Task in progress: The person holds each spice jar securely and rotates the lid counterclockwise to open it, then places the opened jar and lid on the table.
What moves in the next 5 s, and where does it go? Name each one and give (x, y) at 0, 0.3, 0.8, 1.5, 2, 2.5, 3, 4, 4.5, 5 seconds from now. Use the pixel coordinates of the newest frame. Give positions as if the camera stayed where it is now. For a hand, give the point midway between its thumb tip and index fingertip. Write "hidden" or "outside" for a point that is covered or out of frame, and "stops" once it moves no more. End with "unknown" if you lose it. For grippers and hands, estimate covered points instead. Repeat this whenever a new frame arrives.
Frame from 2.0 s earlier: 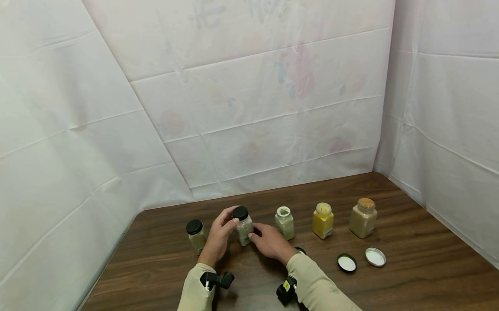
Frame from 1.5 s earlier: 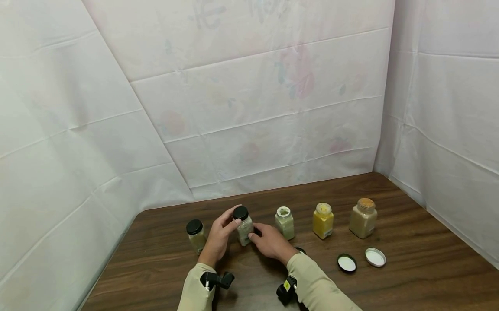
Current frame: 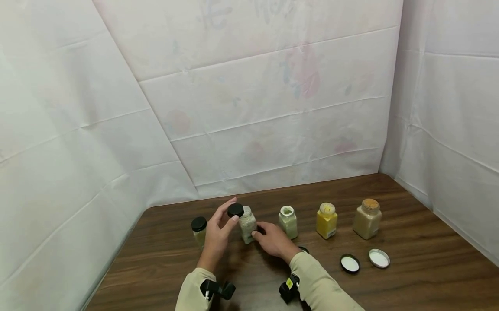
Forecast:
black jar lid: (235, 210) (231, 214) (234, 226) (245, 237) (252, 244) (257, 249) (262, 253) stops
left hand: (229, 208) (226, 213) (228, 228) (239, 239) (247, 243) (250, 248) (257, 254) (258, 258) (253, 252) (230, 244)

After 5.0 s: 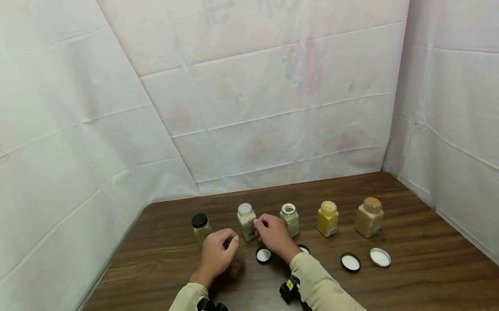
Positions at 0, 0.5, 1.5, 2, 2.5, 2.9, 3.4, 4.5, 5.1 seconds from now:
left hand: (230, 241) (202, 238) (170, 237) (169, 234) (178, 232) (183, 230) (187, 226) (193, 230) (194, 230)
right hand: (248, 226) (241, 231) (209, 236) (202, 226) (203, 217) (204, 216) (202, 215) (196, 219) (195, 220)

